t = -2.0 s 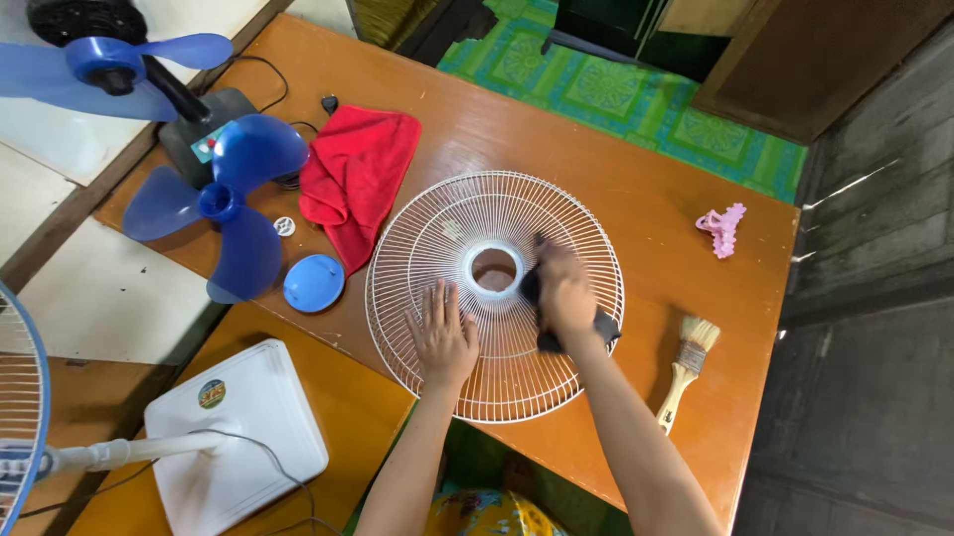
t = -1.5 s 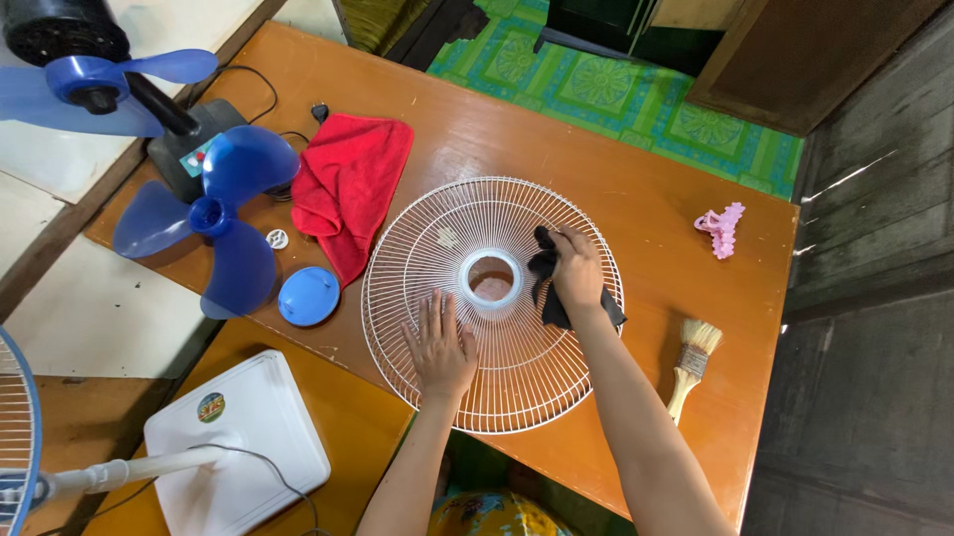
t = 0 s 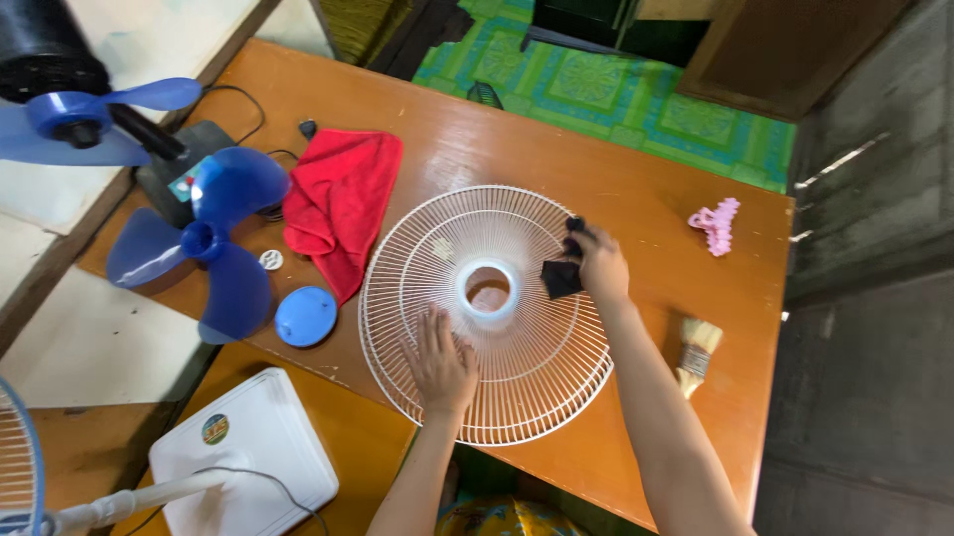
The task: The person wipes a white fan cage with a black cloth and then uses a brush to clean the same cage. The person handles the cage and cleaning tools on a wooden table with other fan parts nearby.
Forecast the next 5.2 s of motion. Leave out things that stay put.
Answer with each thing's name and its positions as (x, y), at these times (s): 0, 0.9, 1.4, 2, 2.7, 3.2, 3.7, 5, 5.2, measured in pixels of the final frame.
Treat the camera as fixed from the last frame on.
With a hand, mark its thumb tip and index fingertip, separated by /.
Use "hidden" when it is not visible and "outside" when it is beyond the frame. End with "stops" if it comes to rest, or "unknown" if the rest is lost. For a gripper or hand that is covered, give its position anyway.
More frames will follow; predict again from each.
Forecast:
black cloth: (568, 262) (586, 391) (606, 364) (573, 402) (631, 424) (588, 375) (595, 363) (592, 412) (601, 422)
left hand: (464, 337)/(442, 309) (452, 339)/(430, 310) (454, 339)/(432, 310) (532, 308)/(494, 299) (506, 337)/(498, 296) (546, 372)/(542, 328) stops
right hand: (573, 253)/(574, 235) (590, 406)/(598, 383) (617, 368)/(622, 348) (578, 421)/(593, 394) (660, 416)/(672, 397) (566, 379)/(586, 350) (600, 319)/(602, 300) (586, 363)/(582, 347) (606, 388)/(600, 365)

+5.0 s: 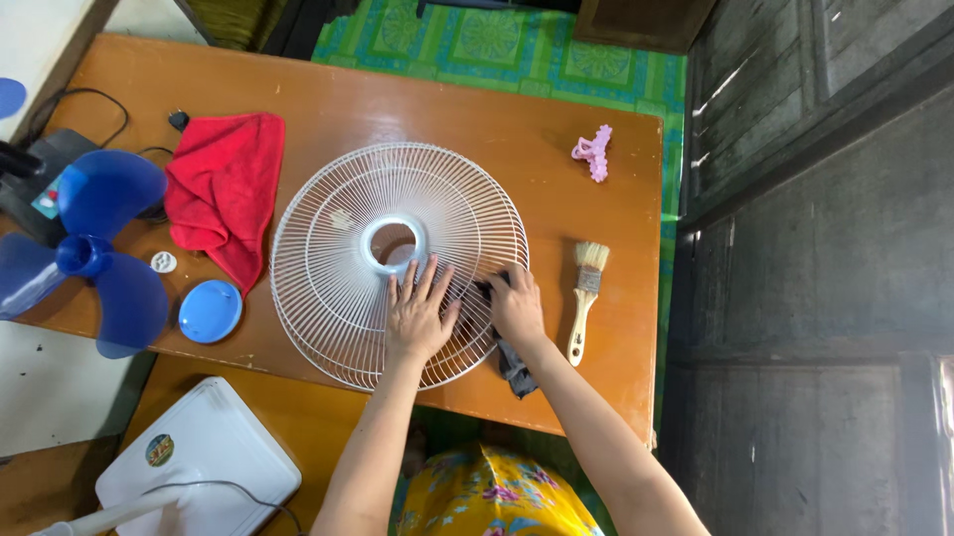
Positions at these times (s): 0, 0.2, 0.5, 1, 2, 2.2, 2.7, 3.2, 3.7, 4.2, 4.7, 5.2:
white wire fan cage: (398, 262) (401, 263) (402, 264) (404, 268) (349, 218) (341, 168) (400, 264) (402, 273) (423, 268) (432, 266) (436, 268) (430, 258)
black cloth: (508, 337) (517, 344) (516, 346) (472, 280) (410, 270) (446, 236) (533, 315) (538, 285) (386, 340) (398, 339) (401, 341) (343, 322)
left hand: (460, 303)/(452, 267) (463, 304)/(451, 268) (443, 300)/(431, 268) (302, 347)/(295, 342) (202, 311)/(237, 327) (179, 277)/(214, 289) (396, 379)/(357, 381) (338, 352)/(297, 339) (312, 347)/(273, 316) (312, 339)/(276, 308) (315, 337)/(280, 306) (305, 328)/(274, 309)
right hand: (496, 293)/(490, 279) (518, 312)/(508, 292) (521, 324)/(526, 299) (479, 260)/(482, 245) (352, 237)/(373, 240) (517, 202)/(483, 183) (560, 267)/(536, 261) (586, 282)/(577, 262) (405, 368)/(405, 347) (425, 354)/(401, 332) (411, 362)/(400, 337) (376, 329)/(343, 309)

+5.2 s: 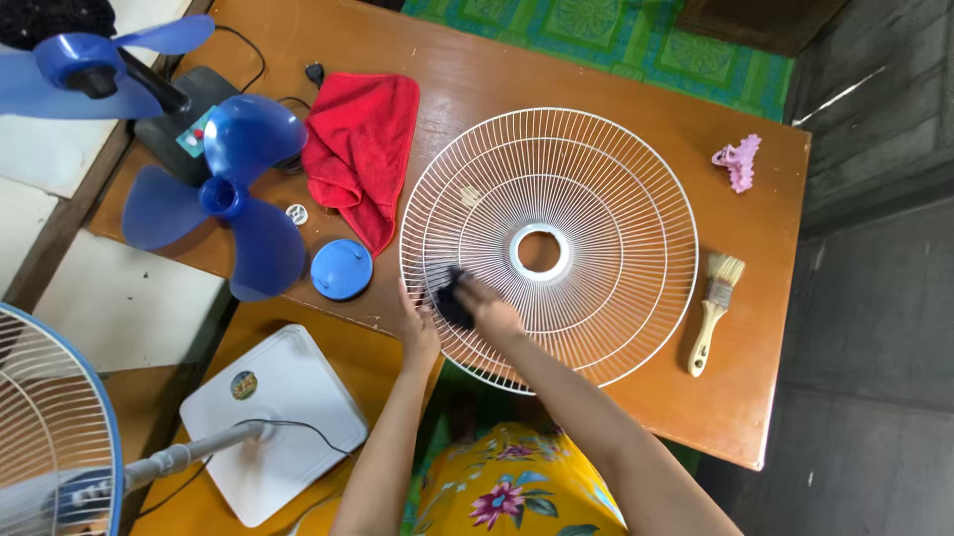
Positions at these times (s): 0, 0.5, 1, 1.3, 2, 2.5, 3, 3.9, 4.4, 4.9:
white wire fan cage: (546, 250) (535, 256) (535, 262) (535, 253) (528, 257) (529, 245) (531, 249) (511, 243) (500, 213) (545, 197)
black cloth: (455, 301) (590, 239) (549, 200) (422, 243) (418, 254) (422, 258) (447, 242) (499, 289) (598, 297) (601, 308)
left hand: (424, 303)/(397, 280) (404, 299)/(377, 282) (423, 308)/(407, 281) (422, 305)/(404, 287) (402, 265)/(395, 247) (415, 292)/(406, 279) (410, 290)/(396, 277) (417, 309)/(416, 303) (395, 309)/(383, 289) (410, 293)/(397, 267)
right hand: (485, 312)/(455, 288) (593, 262)/(597, 235) (554, 224)/(556, 203) (444, 266)/(429, 255) (446, 269)/(432, 268) (434, 277)/(419, 267) (459, 274)/(446, 253) (510, 319)/(507, 285) (613, 323)/(604, 293) (651, 310)/(644, 296)

